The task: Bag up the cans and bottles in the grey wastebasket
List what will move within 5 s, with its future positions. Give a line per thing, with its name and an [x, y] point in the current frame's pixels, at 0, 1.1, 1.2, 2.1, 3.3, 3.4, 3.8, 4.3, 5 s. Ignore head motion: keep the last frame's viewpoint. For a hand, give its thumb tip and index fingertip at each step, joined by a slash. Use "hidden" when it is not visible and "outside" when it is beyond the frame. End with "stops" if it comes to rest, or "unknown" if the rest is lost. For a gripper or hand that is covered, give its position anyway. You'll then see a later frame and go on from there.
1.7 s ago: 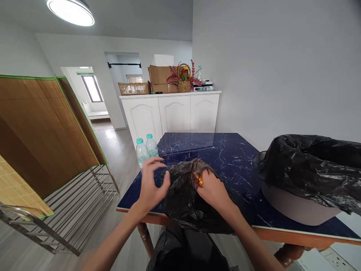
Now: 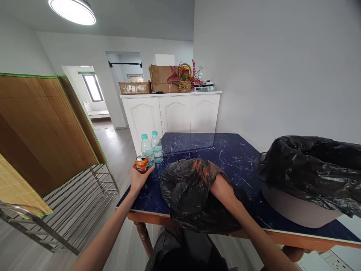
loose black plastic bag: [195, 196] [201, 198] [201, 198] [195, 199] [207, 215] [204, 215] [192, 204] [202, 203] [213, 183]
left hand: [153, 167]/[139, 163] [144, 182]/[133, 176] [142, 180]/[131, 175] [177, 216]/[185, 220] [192, 218]/[210, 204] [190, 187]/[198, 178] [175, 180]/[170, 172] [161, 224]/[167, 196] [178, 184]/[183, 176]
right hand: [205, 175]/[203, 168] [235, 209]/[235, 187] [236, 204]/[237, 185] [218, 201]/[211, 184] [214, 216]/[208, 196] [213, 219]/[209, 193] [210, 242]/[197, 194] [236, 213]/[225, 218] [182, 185]/[182, 171]

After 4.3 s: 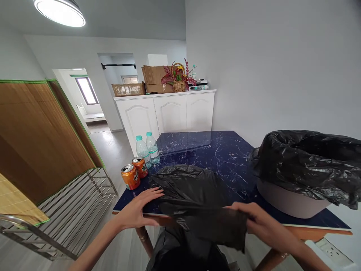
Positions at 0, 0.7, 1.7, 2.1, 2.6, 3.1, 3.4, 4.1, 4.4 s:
loose black plastic bag: [197, 202] [208, 181] [188, 197] [197, 198] [197, 194] [196, 198] [188, 196] [190, 190] [190, 191]
left hand: [159, 225]/[164, 197] [174, 185]/[179, 176] [169, 197]/[172, 189] [194, 209]/[200, 190] [191, 209]/[195, 191] [172, 211]/[180, 209] [178, 190]/[180, 188] [191, 202]/[194, 185] [187, 203]/[192, 188]
right hand: [231, 210]/[221, 215] [179, 185]/[178, 171] [185, 187]/[177, 191] [197, 185]/[194, 168] [199, 223]/[197, 193] [214, 214]/[202, 213] [203, 196]/[196, 182] [195, 197]/[192, 185] [197, 198]/[194, 188]

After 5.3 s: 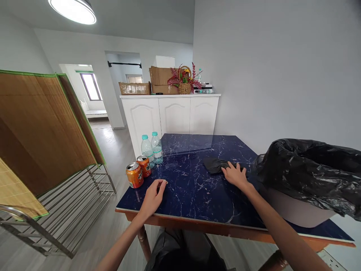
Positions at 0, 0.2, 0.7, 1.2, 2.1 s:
loose black plastic bag: [217, 166] [221, 165] [230, 163] [238, 164] [240, 164]

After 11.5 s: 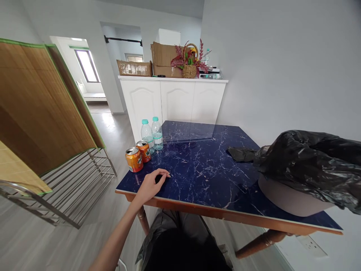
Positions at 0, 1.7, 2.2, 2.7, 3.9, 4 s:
grey wastebasket with black liner: [305, 174] [305, 174] [305, 174] [279, 170] [209, 153] [209, 153]
left hand: [167, 174]/[170, 174] [166, 175]/[169, 175] [166, 175]/[169, 175] [167, 175]/[170, 176] [167, 120]/[165, 119] [168, 114]/[167, 110]

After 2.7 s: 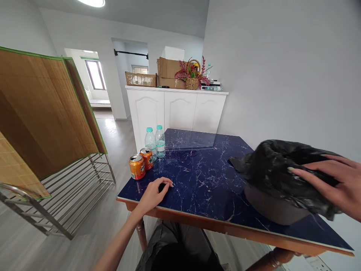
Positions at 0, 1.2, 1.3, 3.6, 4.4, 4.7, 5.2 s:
clear water bottle with teal cap: [151, 144] [151, 144] [151, 144] [221, 144] [229, 150] stops
clear water bottle with teal cap: [160, 142] [165, 143] [168, 136] hidden hidden hidden hidden
orange soda can: [147, 158] [147, 158] [147, 158] [147, 158] [171, 123] [182, 106] [222, 145]
grey wastebasket with black liner: [285, 182] [213, 162] stops
left hand: [171, 183]/[173, 184] [173, 128]/[171, 127] [174, 123]/[173, 119] [234, 141]/[237, 136] unknown
right hand: [293, 178]/[290, 170] [241, 189]/[238, 187] [241, 189]/[238, 187] [241, 139]/[235, 131] stops

